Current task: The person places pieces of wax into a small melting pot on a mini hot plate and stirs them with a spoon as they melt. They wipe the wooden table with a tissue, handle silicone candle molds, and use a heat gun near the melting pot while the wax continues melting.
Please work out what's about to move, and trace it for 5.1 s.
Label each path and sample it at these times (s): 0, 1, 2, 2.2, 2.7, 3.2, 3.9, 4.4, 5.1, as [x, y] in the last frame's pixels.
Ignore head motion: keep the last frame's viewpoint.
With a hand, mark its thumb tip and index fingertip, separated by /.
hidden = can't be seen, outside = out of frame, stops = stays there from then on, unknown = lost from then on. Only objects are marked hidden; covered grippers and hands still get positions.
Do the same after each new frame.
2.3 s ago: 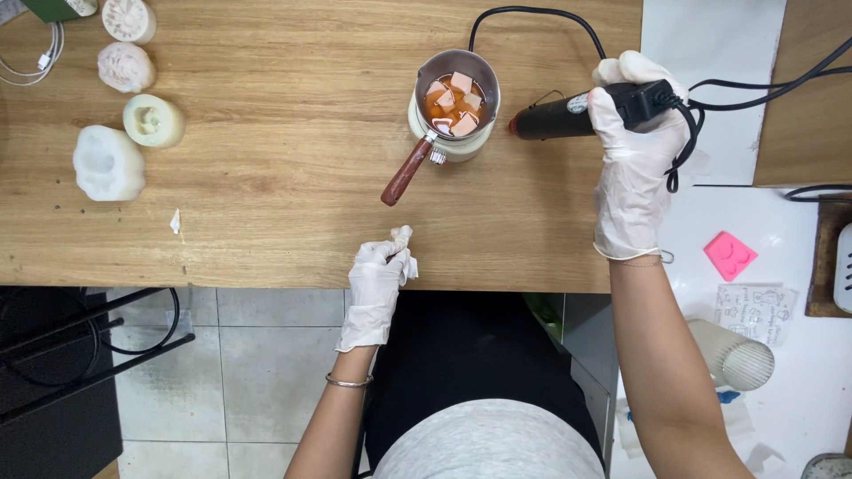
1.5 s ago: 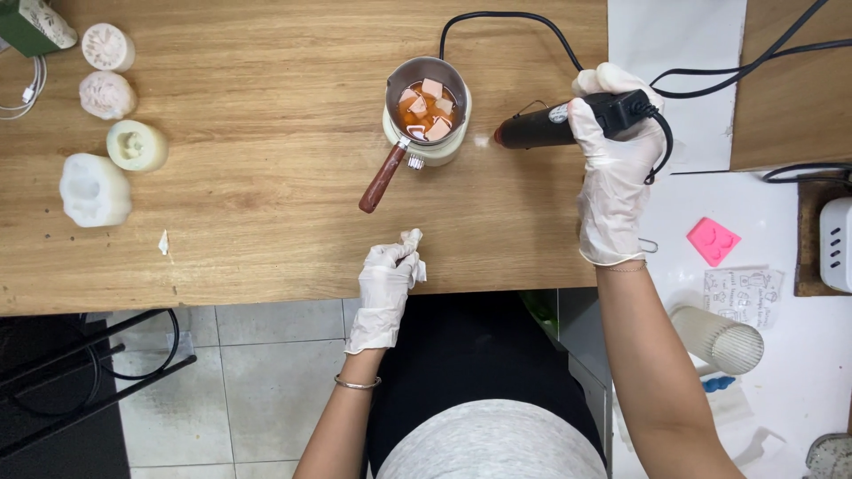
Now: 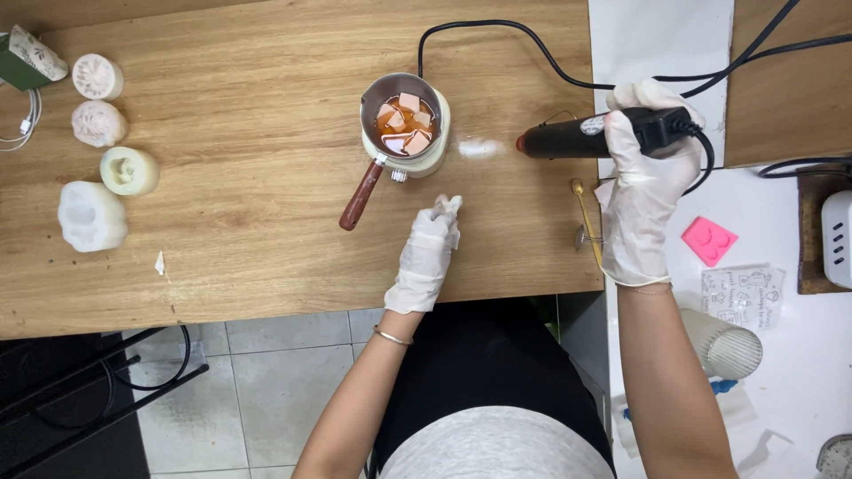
black heat gun: [602, 136] [784, 146] [599, 117] [569, 118] [524, 124] [515, 122] [515, 134] [526, 148] [620, 163]
crumpled white tissue: [450, 210] [500, 134] [461, 215] [418, 234] [392, 243] [390, 244] [388, 241] [387, 239] [469, 115]
left hand: [456, 213]/[455, 215] [514, 134]/[516, 136] [469, 220]/[474, 230] [426, 237]/[430, 243] [396, 248]/[398, 246] [398, 245]/[399, 245] [397, 245]/[396, 243] [397, 240]/[402, 242] [477, 143]/[469, 128]
right hand: [607, 118]/[646, 95] [791, 148]/[840, 131] [596, 110]/[636, 79] [563, 110]/[594, 72] [525, 111]/[547, 78] [512, 110]/[536, 78] [511, 121]/[533, 88] [525, 137]/[552, 104] [644, 161]/[671, 129]

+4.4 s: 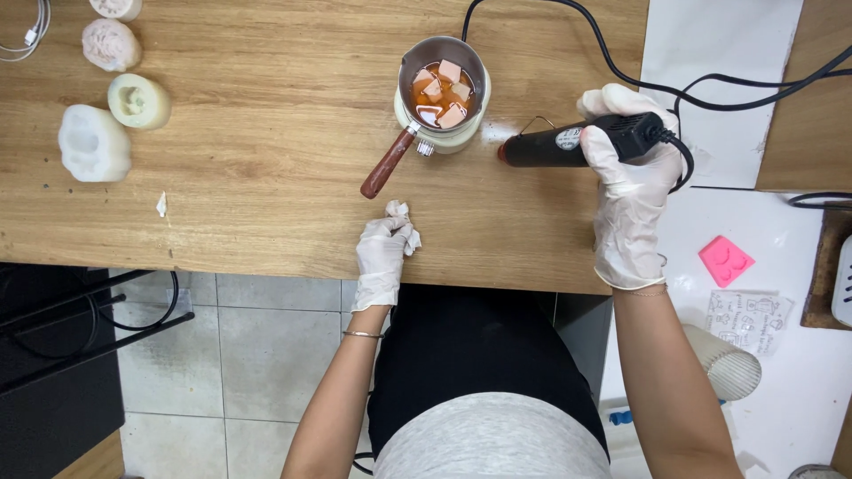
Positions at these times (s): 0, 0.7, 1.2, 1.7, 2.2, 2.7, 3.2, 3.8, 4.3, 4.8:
black heat gun: [579, 144] [687, 175] [698, 165] [690, 169] [678, 171] [621, 179] [574, 153] [575, 160] [574, 157] [625, 180]
crumpled white tissue: [401, 221] [502, 100] [508, 95] [527, 126] [521, 156] [434, 222] [394, 240] [392, 232] stops
left hand: [411, 223]/[415, 226] [506, 131]/[499, 113] [492, 125]/[494, 113] [518, 143]/[520, 121] [498, 175]/[518, 155] [426, 230]/[437, 228] [393, 248]/[396, 271] [399, 241]/[407, 245] [396, 241]/[400, 241] [398, 239]/[401, 241]
right hand: [581, 132]/[617, 99] [719, 176]/[751, 145] [731, 174]/[760, 142] [725, 172]/[752, 147] [703, 170]/[739, 144] [628, 172]/[667, 151] [580, 141]/[616, 116] [587, 147]/[620, 121] [584, 148]/[619, 122] [636, 169]/[678, 150]

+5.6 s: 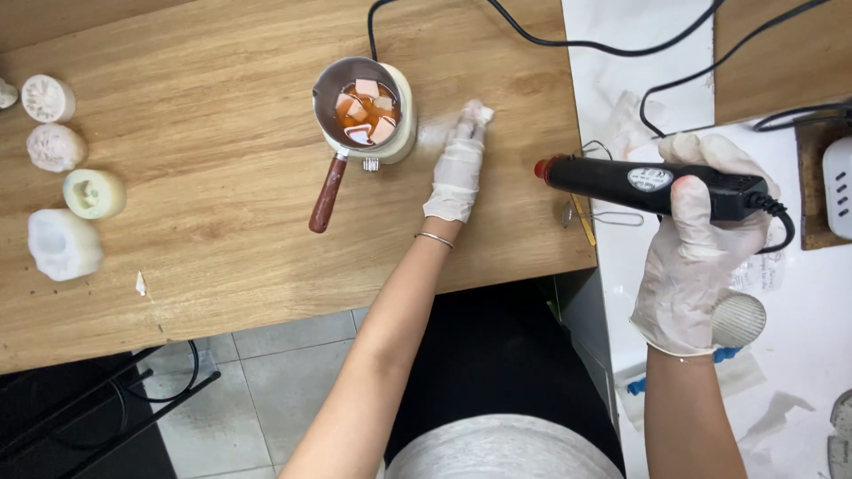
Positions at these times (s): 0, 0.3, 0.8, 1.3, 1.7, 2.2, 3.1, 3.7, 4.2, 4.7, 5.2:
black heat gun: [650, 186] [695, 174] [748, 158] [709, 153] [681, 151] [671, 146] [600, 137] [542, 138] [532, 145] [600, 154] [716, 158]
crumpled white tissue: [478, 114] [488, 155] [494, 173] [454, 113] [490, 196] [510, 139] [454, 230] [455, 227] [455, 225] [446, 199] [522, 128]
left hand: [465, 146]/[475, 114] [480, 175]/[487, 157] [480, 196]/[497, 180] [458, 145]/[459, 119] [477, 214]/[481, 192] [500, 154]/[511, 129] [447, 249]/[450, 240] [446, 247]/[453, 238] [437, 248]/[452, 229] [446, 215]/[446, 206] [516, 144]/[511, 124]
right hand: [677, 182]/[711, 153] [725, 177]/[756, 150] [777, 166]/[802, 143] [746, 156]/[775, 134] [716, 152]/[748, 129] [696, 134]/[731, 110] [607, 122]/[649, 94] [542, 125]/[574, 100] [534, 131]/[566, 97] [617, 140]/[651, 117] [744, 173]/[768, 157]

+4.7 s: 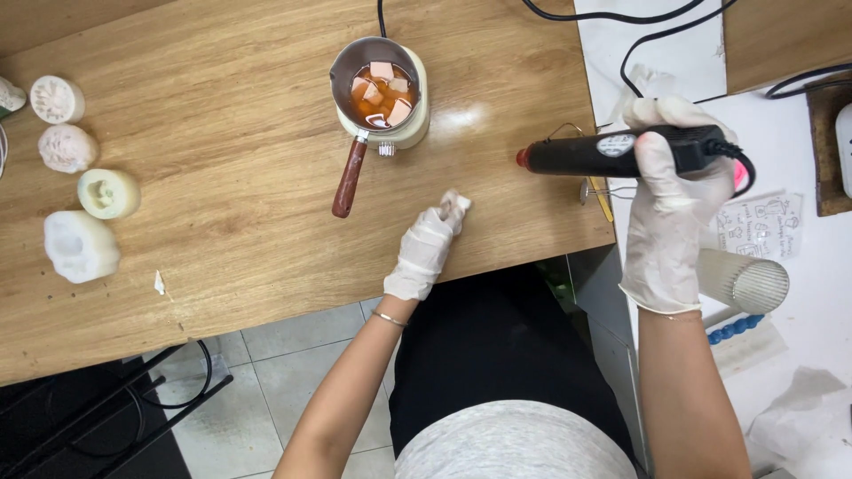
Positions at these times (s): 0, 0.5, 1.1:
black heat gun: [618, 153] [735, 151] [782, 151]
crumpled white tissue: [457, 204] [526, 129] [554, 120]
left hand: [457, 219]/[456, 211] [522, 145]/[515, 126] [553, 138]/[552, 116]
right hand: [634, 139]/[666, 115] [766, 165]/[787, 148] [832, 165]/outside

